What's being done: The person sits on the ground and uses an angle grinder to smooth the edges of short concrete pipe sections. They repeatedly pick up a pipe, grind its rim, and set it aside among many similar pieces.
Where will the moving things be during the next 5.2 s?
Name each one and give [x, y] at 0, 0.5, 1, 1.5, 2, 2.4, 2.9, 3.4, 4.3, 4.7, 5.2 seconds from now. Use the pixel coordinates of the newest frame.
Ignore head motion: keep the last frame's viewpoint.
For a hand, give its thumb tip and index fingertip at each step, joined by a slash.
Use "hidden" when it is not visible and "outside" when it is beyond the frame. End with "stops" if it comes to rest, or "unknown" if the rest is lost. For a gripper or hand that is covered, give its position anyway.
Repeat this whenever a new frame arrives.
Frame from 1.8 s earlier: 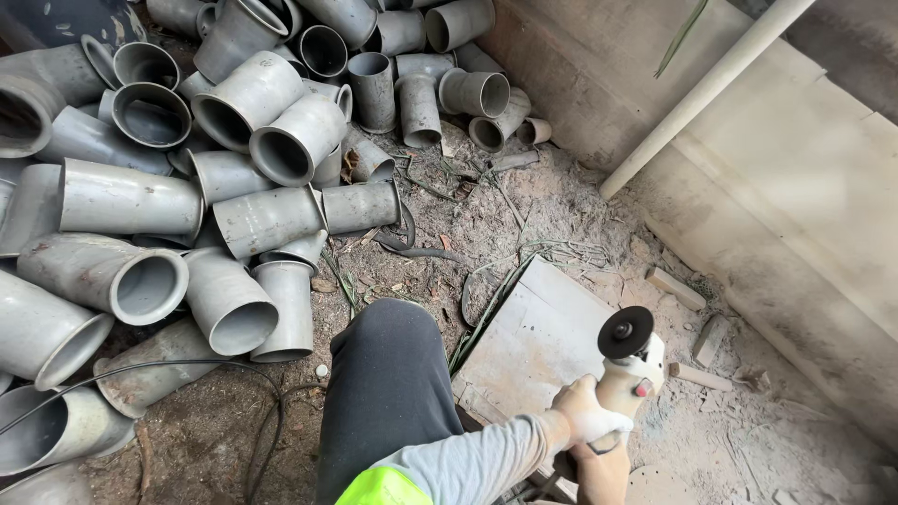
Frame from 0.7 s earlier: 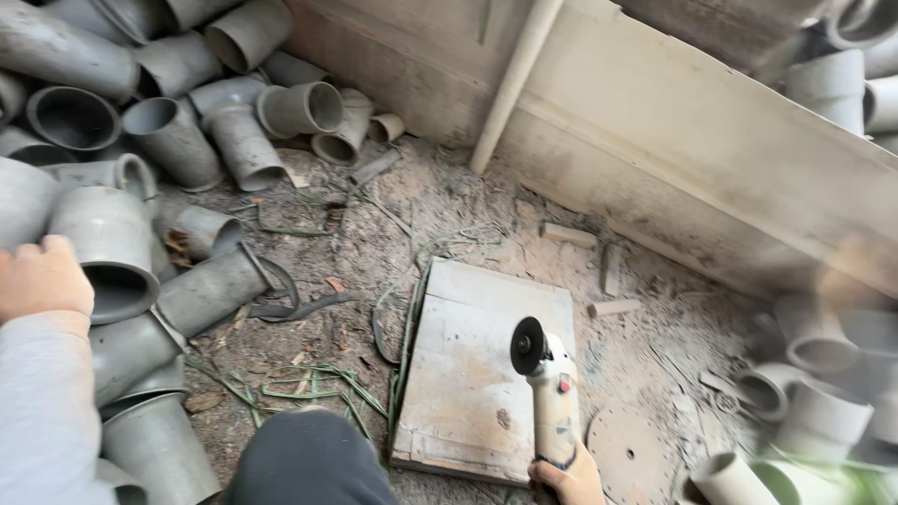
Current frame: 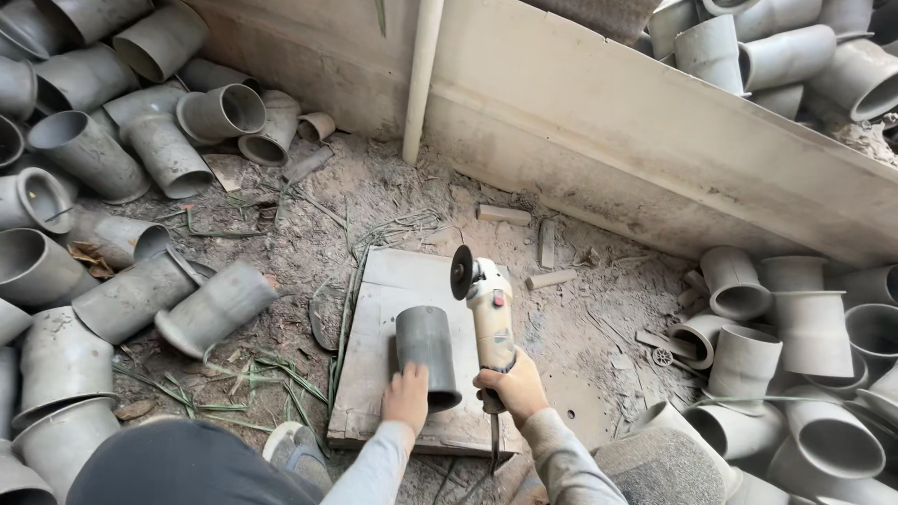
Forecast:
angle grinder: [490, 317] [465, 315] [456, 310] [456, 310] [456, 311] [455, 314] [458, 318] [458, 325] [461, 336] [463, 342] [466, 351]
dark grey flanged pipe section: [425, 355] [426, 351] [420, 343] [419, 342] [419, 340] [420, 340] [420, 338] stops
left hand: [419, 381]/[422, 369] [413, 377]/[398, 344] [414, 370]/[396, 339] [414, 367]/[395, 337] [414, 366]/[395, 335] [414, 362]/[395, 333] [414, 360]/[396, 330] [415, 358]/[395, 330] stops
right hand: [479, 374]/[489, 357] [458, 367]/[464, 357] [451, 356]/[457, 349] [451, 357]/[457, 351] [451, 358]/[458, 352] [451, 363]/[459, 355] [453, 370]/[462, 359] [453, 379]/[460, 370] [459, 395]/[467, 378] [461, 402]/[470, 385] [464, 411]/[474, 393]

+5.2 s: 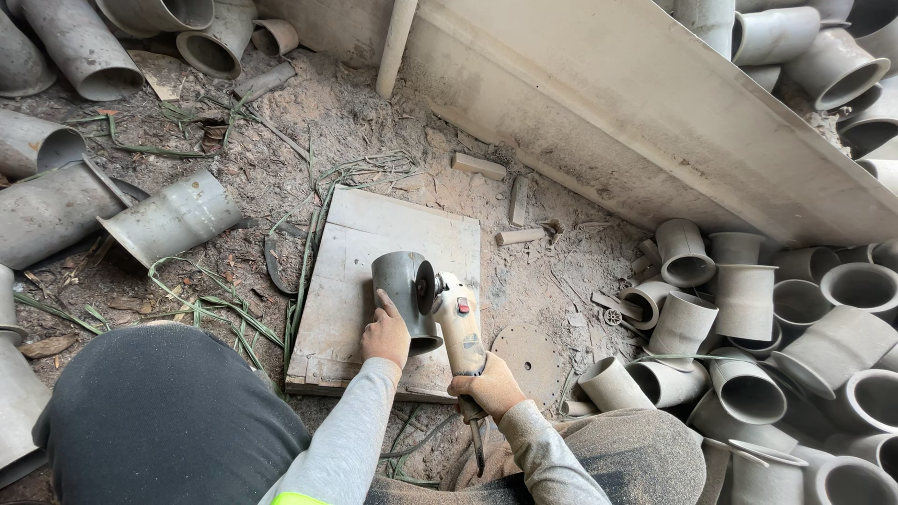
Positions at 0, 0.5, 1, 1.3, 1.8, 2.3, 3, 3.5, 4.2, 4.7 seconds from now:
angle grinder: [457, 325] [461, 333] [463, 341] [464, 347] [465, 361] [482, 349] [495, 322] [516, 341] [474, 327] [466, 312]
dark grey flanged pipe section: [404, 302] [406, 299] [408, 301] [408, 301] [409, 300] [370, 313] hidden hidden hidden hidden
left hand: [393, 321]/[374, 289] [395, 321]/[375, 287] [396, 322]/[377, 288] [397, 321]/[377, 288] [397, 321]/[379, 287] [362, 285]/[356, 280] [494, 332]/[470, 337] [531, 357]/[517, 350] [495, 308]/[483, 302] [409, 413]/[408, 371]
right hand: [452, 387]/[461, 369] [456, 396]/[464, 378] [457, 404]/[466, 385] [458, 409]/[467, 389] [464, 425]/[474, 403] [470, 397]/[474, 397] [473, 370]/[482, 364] [470, 345]/[490, 332] [441, 342]/[444, 342] [427, 322]/[430, 324]

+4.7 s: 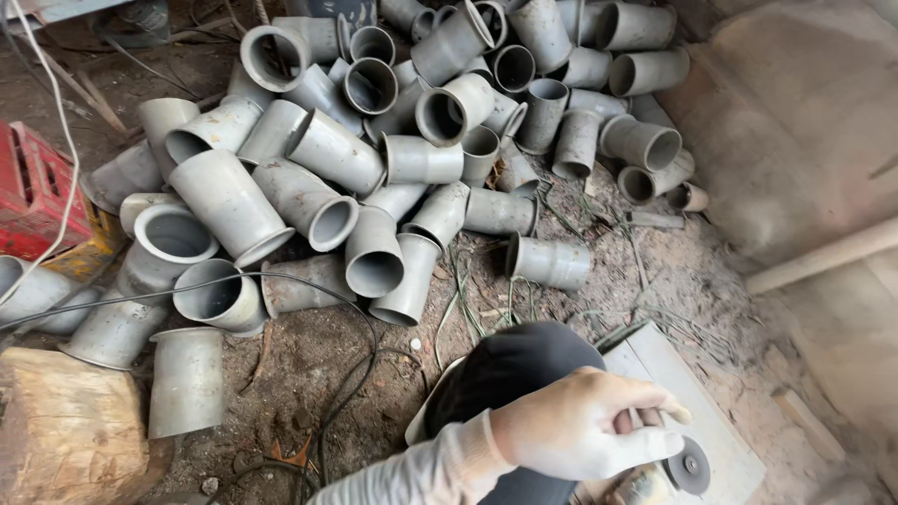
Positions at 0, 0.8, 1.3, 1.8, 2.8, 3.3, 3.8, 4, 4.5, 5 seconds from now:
angle grinder: [652, 484] [632, 438] [621, 412] stops
short grey flanged pipe section: [549, 262] [549, 262] [549, 262] [515, 273] [496, 374] stops
wide pale flanged pipe section: [455, 108] [455, 108] [455, 108] [447, 80] hidden hidden hidden hidden hidden hidden
narrow grey flanged pipe section: [575, 142] [575, 142] [575, 142] [575, 142] [575, 142] [534, 160] [486, 275] stops
stained grey flanged pipe section: [542, 115] [542, 115] [542, 115] [542, 115] [542, 115] [542, 115] [542, 115] [506, 117] [495, 242] [478, 252]
small grey flanged pipe section: [640, 143] [640, 143] [640, 143] [640, 143] [640, 143] [640, 143] [640, 143] [583, 132] [557, 253] [531, 280]
grey pipe section with black marks: hidden hidden hidden [470, 83] [470, 83] [470, 83] [470, 83] [470, 83] [470, 83] [448, 97]
left hand: [666, 448]/[672, 429] [306, 257]/[273, 232] [379, 205]/[373, 182] [447, 128]/[444, 124] [512, 178]/[519, 161] [527, 191]/[524, 196] [522, 143]/[521, 118] [509, 140]/[513, 139] [491, 240]/[495, 228] [458, 136]/[458, 128]
right hand: [607, 457]/[605, 462] [654, 288]/[658, 294] [532, 213]/[541, 203] [553, 270]/[555, 274] [553, 279]/[581, 267] [580, 258]/[603, 260] [576, 166]/[588, 156] [565, 160]/[576, 161] [521, 284]/[537, 278] [515, 326]/[521, 324]

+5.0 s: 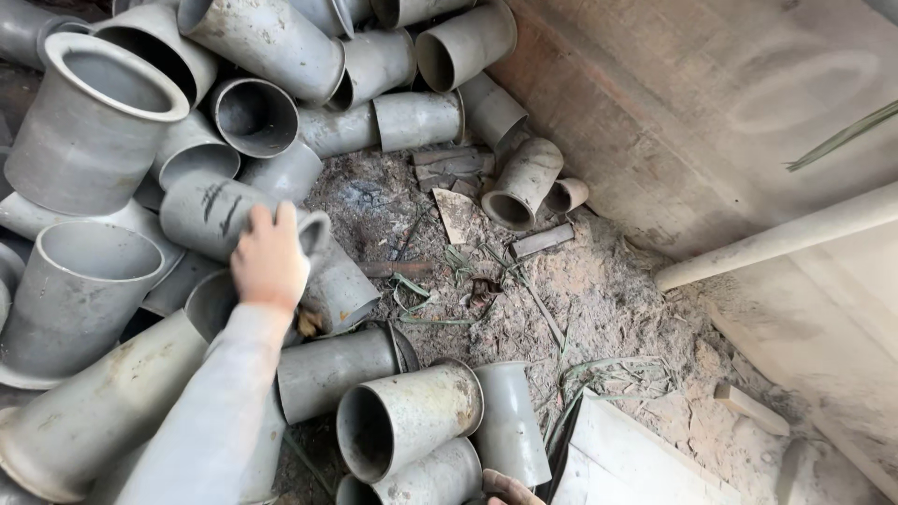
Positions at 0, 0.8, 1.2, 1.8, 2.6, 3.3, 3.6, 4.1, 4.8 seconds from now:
long stained pipe section: [264, 45] [264, 45] [264, 45] [264, 45] [264, 45] [390, 138] [421, 408] outside outside
wide grey pipe section: [255, 118] [255, 118] [255, 118] [255, 118] [255, 118] [366, 249] outside outside outside
left hand: [291, 237]/[285, 223] [441, 293]/[440, 273] [522, 207]/[516, 202] [274, 415]/[277, 402] [264, 146]/[274, 134] [348, 224]/[364, 220] outside/[381, 483] outside outside
right hand: [487, 454]/[488, 434] [496, 356]/[507, 356] [478, 374]/[482, 371] [476, 373]/[483, 373] [475, 371]/[483, 370] [475, 363]/[484, 363] [514, 377]/[527, 357] outside outside

